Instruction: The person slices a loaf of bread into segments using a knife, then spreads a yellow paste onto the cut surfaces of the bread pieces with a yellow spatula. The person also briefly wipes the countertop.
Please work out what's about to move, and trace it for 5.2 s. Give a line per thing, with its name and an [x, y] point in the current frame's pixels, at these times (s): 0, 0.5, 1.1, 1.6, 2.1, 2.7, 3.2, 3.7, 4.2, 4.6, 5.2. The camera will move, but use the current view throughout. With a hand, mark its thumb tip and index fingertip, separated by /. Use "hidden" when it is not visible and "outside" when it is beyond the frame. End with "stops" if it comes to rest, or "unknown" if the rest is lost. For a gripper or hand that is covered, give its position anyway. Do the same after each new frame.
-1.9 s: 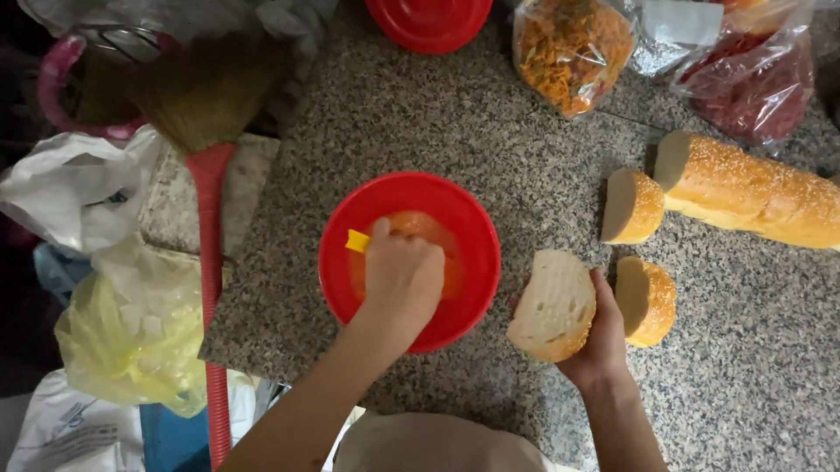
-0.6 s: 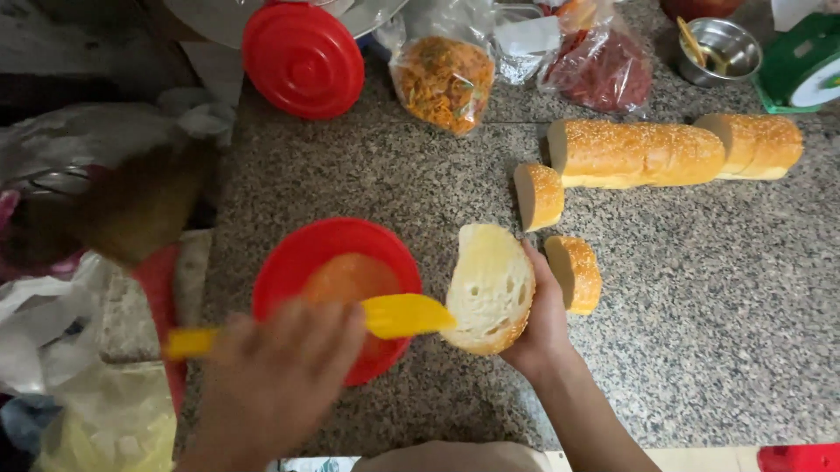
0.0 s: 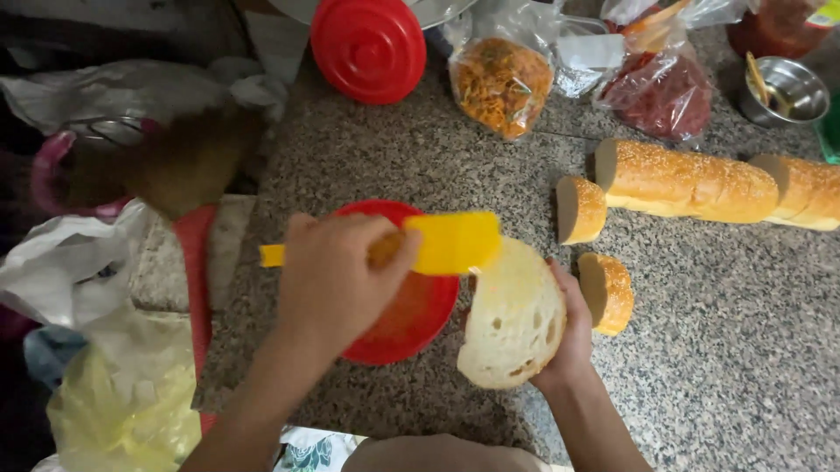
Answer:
yellow spatula: [417, 245] [432, 282] [321, 268] [321, 277] [388, 288] [435, 306] [486, 257] [506, 309] [413, 313] [448, 285] [377, 304]
sesame bread slice: [513, 315] [510, 316] [528, 315] [520, 311] [514, 299] [511, 271] [487, 334] [505, 352] [530, 305] [534, 314] [503, 294]
left hand: [417, 247]/[396, 255] [431, 273]/[416, 282] [384, 274]/[382, 305] [390, 274]/[386, 306] [383, 284]/[374, 293] [423, 320]/[423, 296] [493, 251]/[436, 254] [517, 288]/[466, 291] [429, 305]/[402, 316] [450, 275]/[412, 309] [377, 297]/[360, 301]
right hand: [550, 252]/[499, 257] [543, 254]/[499, 255] [563, 275]/[512, 271] [558, 280]/[510, 277] [556, 271]/[512, 266] [546, 241]/[495, 239] [502, 264]/[465, 282] [512, 262]/[477, 286] [558, 250]/[506, 267] [556, 255]/[525, 276] [498, 320]/[552, 273]

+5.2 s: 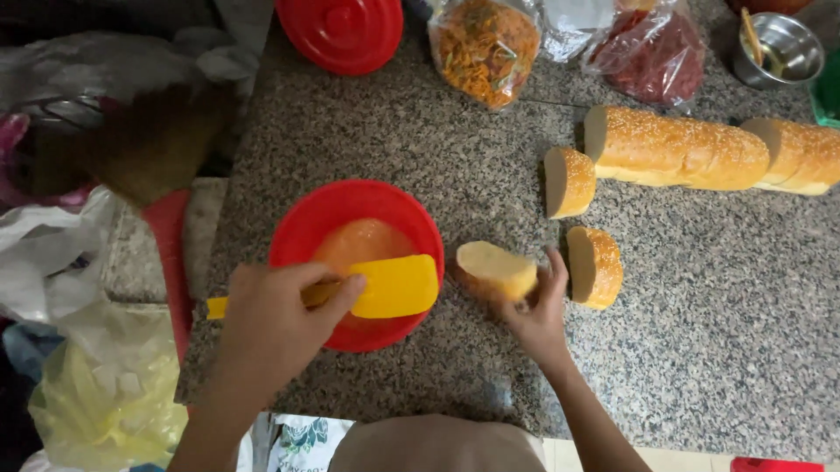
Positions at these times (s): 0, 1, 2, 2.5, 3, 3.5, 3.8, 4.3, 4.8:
yellow spatula: [364, 288] [310, 242] [386, 226] [386, 277] [426, 269] [338, 254] [370, 267] [315, 253] [381, 268]
sesame bread slice: [496, 271] [498, 291] [486, 273] [511, 280] [495, 326] [518, 306] [515, 304] [507, 299] [498, 292]
left hand: [363, 282]/[347, 286] [373, 255]/[373, 285] [374, 222]/[363, 229] [375, 283]/[359, 276] [415, 242]/[383, 275] [337, 245]/[319, 269] [351, 260]/[345, 287] [381, 255]/[378, 288] [373, 255]/[358, 277]
right hand: [491, 298]/[546, 248] [531, 253]/[495, 252] [529, 224]/[482, 223] [552, 237]/[502, 237] [524, 249]/[490, 260] [554, 249]/[492, 249] [549, 258]/[498, 258] [536, 262]/[490, 260] [539, 262]/[492, 257]

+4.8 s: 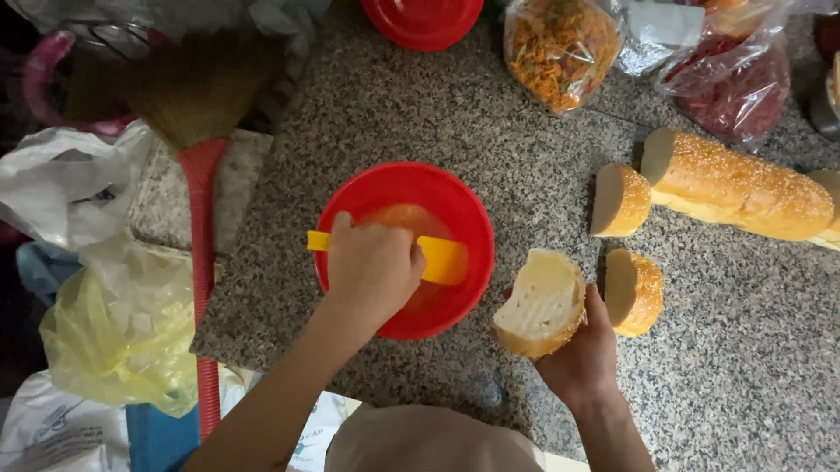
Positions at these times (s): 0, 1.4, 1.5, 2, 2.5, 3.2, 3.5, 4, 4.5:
yellow spatula: [428, 258] [569, 260] [594, 303] [587, 309] [591, 356] [426, 310] [449, 301] [437, 296] [411, 267]
sesame bread slice: [541, 304] [517, 337] [537, 348] [541, 360] [552, 337] [631, 374] [629, 387] [627, 374] [627, 374]
left hand: [422, 244]/[403, 264] [576, 260]/[521, 248] [605, 303]/[550, 284] [594, 304]/[550, 280] [600, 325]/[560, 312] [431, 306]/[402, 311] [455, 301]/[421, 308] [444, 295]/[410, 296] [411, 256]/[385, 262]
right hand: [594, 282]/[538, 267] [534, 258]/[493, 273] [533, 261]/[494, 280] [531, 271]/[502, 301] [542, 278]/[511, 297] [662, 345]/[629, 330] [653, 361]/[646, 352] [673, 344]/[691, 336] [613, 191]/[670, 174]

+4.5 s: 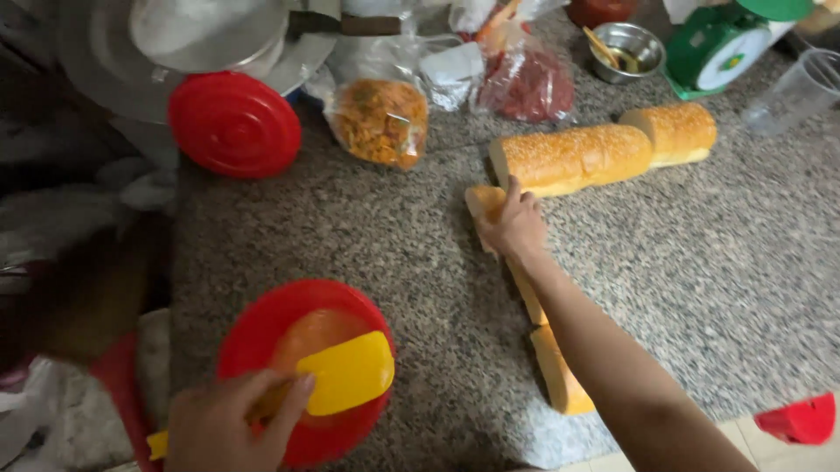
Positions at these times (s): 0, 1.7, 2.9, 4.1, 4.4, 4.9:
yellow spatula: [315, 385] [216, 401] [323, 362] [313, 358] [324, 329] [343, 353]
sesame bread slice: [484, 210] [388, 229] stops
sesame bread slice: [503, 163] [477, 162] [455, 354] [444, 332] [412, 349] [434, 352]
left hand: [307, 379]/[291, 394] [198, 404]/[191, 412] [308, 372]/[306, 386] [303, 357]/[300, 352] [293, 337]/[301, 337] [334, 346]/[328, 361]
right hand: [477, 214]/[512, 179] [454, 176]/[497, 144] [472, 305]/[434, 323] [462, 284]/[426, 293] [433, 284]/[395, 305] [457, 287]/[417, 297]

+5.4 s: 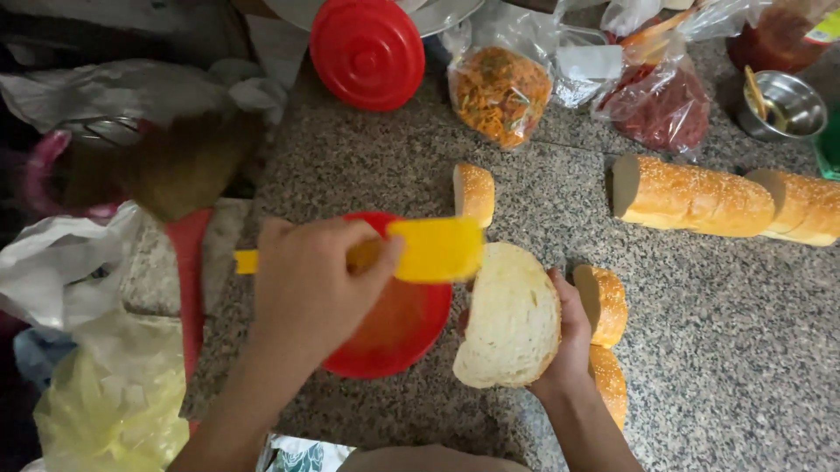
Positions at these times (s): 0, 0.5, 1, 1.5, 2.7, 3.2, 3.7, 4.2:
yellow spatula: [398, 250] [409, 251] [364, 280] [323, 293] [417, 318] [478, 252] [506, 346] [482, 257]
sesame bread slice: [509, 316] [517, 321] [526, 314] [519, 320] [514, 282] [471, 345] [498, 337] [483, 352]
left hand: [401, 237]/[380, 260] [406, 234]/[390, 269] [345, 285]/[339, 304] [386, 294]/[381, 317] [400, 334]/[408, 307] [487, 252]/[433, 233] [520, 339]/[465, 327] [501, 249]/[434, 260]
right hand: [557, 272]/[501, 263] [560, 274]/[513, 266] [566, 276]/[513, 266] [556, 291]/[508, 284] [551, 252]/[494, 249] [477, 277]/[443, 296] [486, 284]/[458, 300] [477, 288]/[443, 313]

